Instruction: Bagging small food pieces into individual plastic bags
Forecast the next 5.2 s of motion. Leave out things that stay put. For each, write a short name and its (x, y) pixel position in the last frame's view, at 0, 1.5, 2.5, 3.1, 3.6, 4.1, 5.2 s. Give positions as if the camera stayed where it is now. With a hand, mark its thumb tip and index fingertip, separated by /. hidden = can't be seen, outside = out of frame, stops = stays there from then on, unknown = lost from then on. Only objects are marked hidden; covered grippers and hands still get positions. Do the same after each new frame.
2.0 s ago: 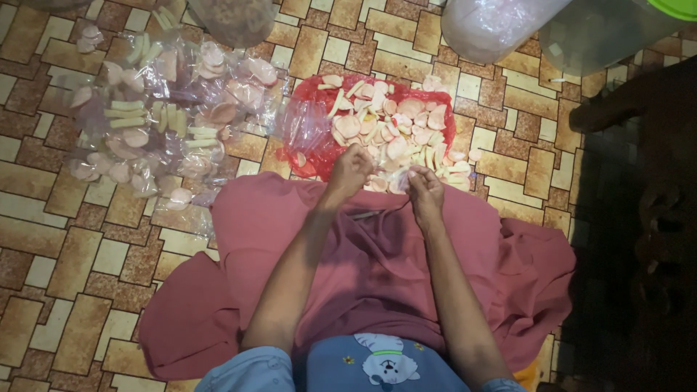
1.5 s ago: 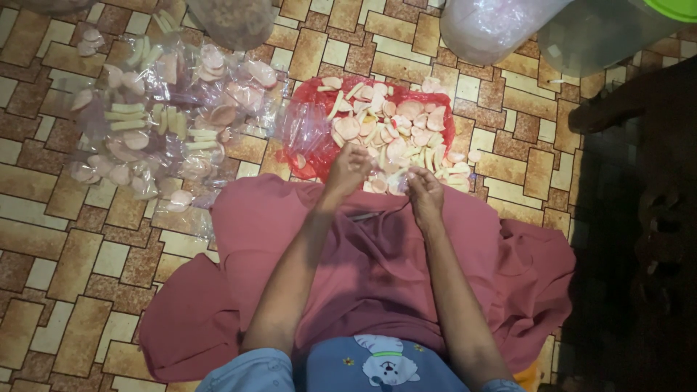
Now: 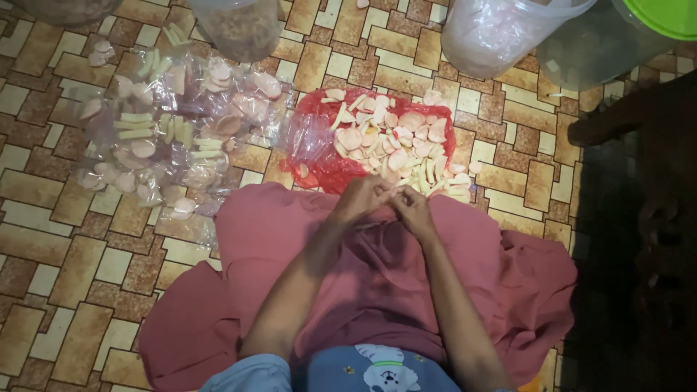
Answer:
left hand: (392, 195)/(392, 188) (381, 188)/(386, 182) (383, 195)/(387, 178) (380, 195)/(386, 180) (379, 189)/(384, 178) (379, 180)/(380, 167) (379, 180)/(380, 165)
right hand: (390, 196)/(390, 192) (389, 196)/(391, 187) (395, 191)/(396, 185) (401, 191)/(402, 187) (407, 188)/(408, 183) (449, 166)/(446, 153) (414, 186)/(418, 188)

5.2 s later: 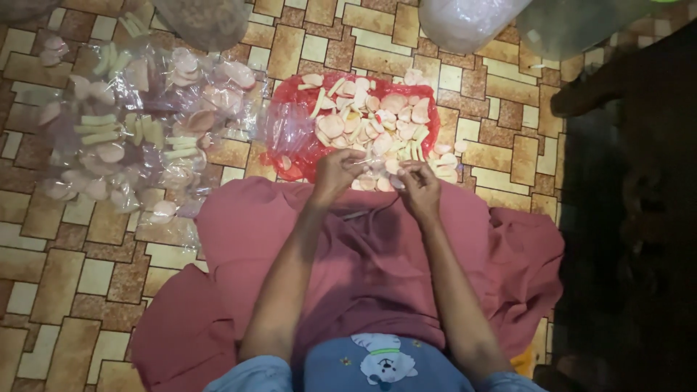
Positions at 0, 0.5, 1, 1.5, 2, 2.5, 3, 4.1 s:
round pink cracker: (393, 167) (390, 171) (388, 175) (382, 180) (376, 177) (375, 176) (359, 159) (360, 160)
left hand: (364, 166)/(365, 151) (369, 175)/(368, 159) (370, 177)/(370, 162) (372, 180)/(378, 166) (377, 183)/(377, 162) (381, 188)/(383, 162) (360, 167)/(358, 149) (363, 167)/(365, 148)
right hand: (400, 171)/(405, 172) (398, 174)/(401, 168) (395, 173)/(399, 167) (393, 173)/(400, 165) (388, 179)/(395, 165) (391, 178)/(400, 163) (404, 170)/(411, 162) (391, 167)/(395, 163)

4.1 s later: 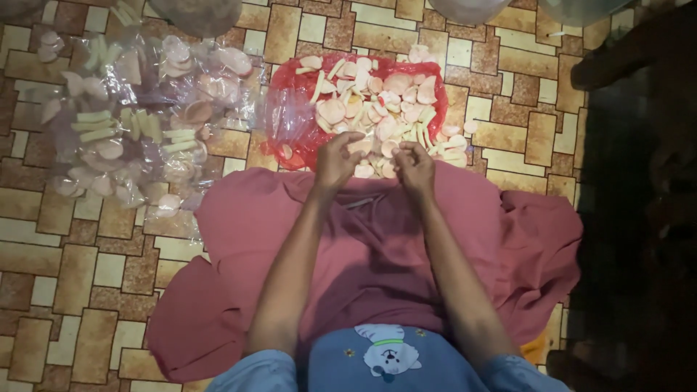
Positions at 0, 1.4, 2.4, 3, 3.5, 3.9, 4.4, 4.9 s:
small clear plastic bag: (376, 150) (379, 158) (377, 161) (376, 164) (379, 164) stops
round pink cracker: (362, 146) (373, 159) (371, 162) hidden hidden hidden hidden hidden
left hand: (365, 153)/(366, 133) (375, 167)/(377, 142) (370, 169)/(368, 130) (370, 158)/(373, 151) (372, 160)/(371, 156) (371, 162)/(371, 158) (373, 165)/(374, 162) (375, 168)/(374, 165)
right hand: (395, 151)/(399, 147) (392, 157)/(395, 152) (397, 154)/(400, 151) (384, 162)/(386, 160) (381, 167)/(390, 156) (387, 163)/(389, 156) (380, 169)/(382, 164) (382, 169)/(383, 166)

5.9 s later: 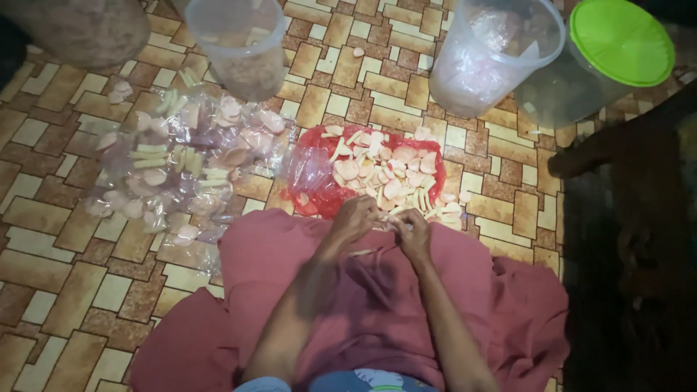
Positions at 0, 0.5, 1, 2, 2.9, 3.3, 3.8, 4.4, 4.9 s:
small clear plastic bag: (387, 219) (383, 214) (258, 137) (153, 125) stops
stack of empty clear plastic bags: (307, 169) (307, 169) (307, 169) (307, 169) (307, 169) (307, 169) (303, 184) stops
left hand: (378, 213)/(372, 217) (375, 211)/(375, 211) (266, 148)/(261, 144) (293, 161)/(292, 154) (284, 162)/(286, 154) (280, 169)/(280, 166) (280, 176)/(274, 170) (284, 172)/(278, 172) (341, 202)/(355, 190)
right hand: (390, 218)/(396, 219) (404, 214)/(402, 213) (401, 213)/(402, 214) (398, 210)/(398, 209) (394, 211)/(393, 210) (395, 212)/(395, 211) (396, 215)/(396, 213) (395, 217)/(396, 216) (401, 212)/(394, 208)

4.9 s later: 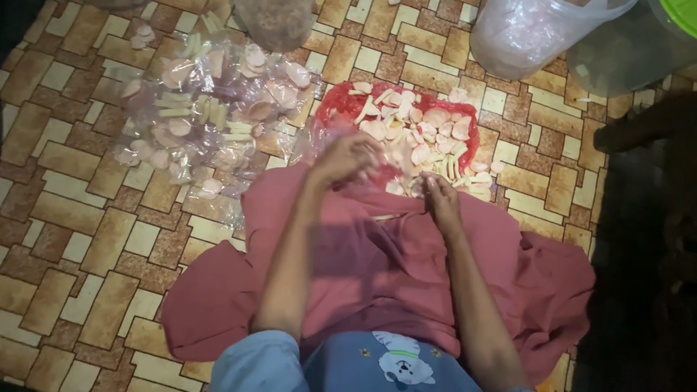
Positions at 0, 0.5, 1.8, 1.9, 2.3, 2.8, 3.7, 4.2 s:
small clear plastic bag: (387, 161) (403, 179) (404, 179) (405, 179) (413, 181) (411, 182) (410, 184) (416, 176)
left hand: (368, 164)/(384, 151) (382, 166)/(384, 153) (368, 157)/(368, 145) (383, 160)/(382, 153) (409, 186)/(408, 183) (408, 181)/(405, 184) (402, 174)/(402, 169) (410, 175)/(391, 129)
right hand: (429, 178)/(421, 174) (425, 180)/(424, 178) (419, 184)/(420, 180) (419, 186)/(419, 181) (410, 190)/(411, 187) (413, 188)/(414, 185) (412, 190)/(415, 176) (423, 185)/(427, 172)

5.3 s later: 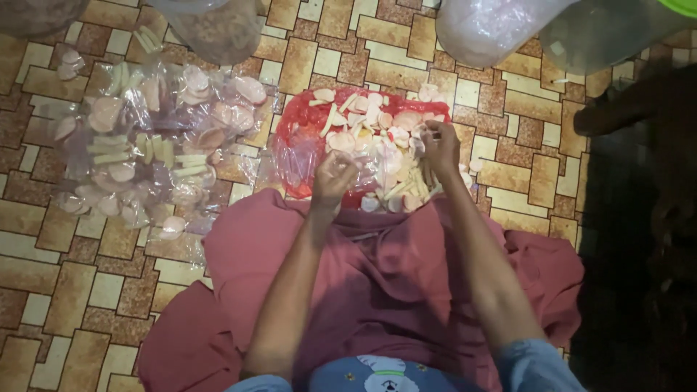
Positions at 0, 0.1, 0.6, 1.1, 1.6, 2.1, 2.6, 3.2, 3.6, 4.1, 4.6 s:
small clear plastic bag: (368, 170) (368, 168) (370, 162) (373, 173) (379, 187) (382, 191) (391, 194) stops
round pink cracker: (408, 121) (408, 121) (407, 122) (410, 179) (403, 185) (397, 189) (396, 193) (390, 192) stops
left hand: (363, 163)/(356, 160) (364, 159)/(355, 157) (366, 159)/(357, 156) (366, 165)/(358, 161) (369, 181)/(363, 173) (375, 194)/(375, 180) (383, 199)/(382, 183) (376, 187)/(381, 178) (382, 193)/(380, 176) (377, 189)/(377, 180) (383, 202)/(377, 183)
right hand: (424, 134)/(428, 123) (426, 132)/(428, 120) (415, 125)/(421, 124) (421, 188)/(427, 184) (415, 190)/(420, 186) (411, 192)/(415, 186) (408, 190)/(411, 185) (403, 191)/(405, 185) (403, 190)/(406, 184) (399, 206)/(401, 187) (398, 198)/(401, 189)

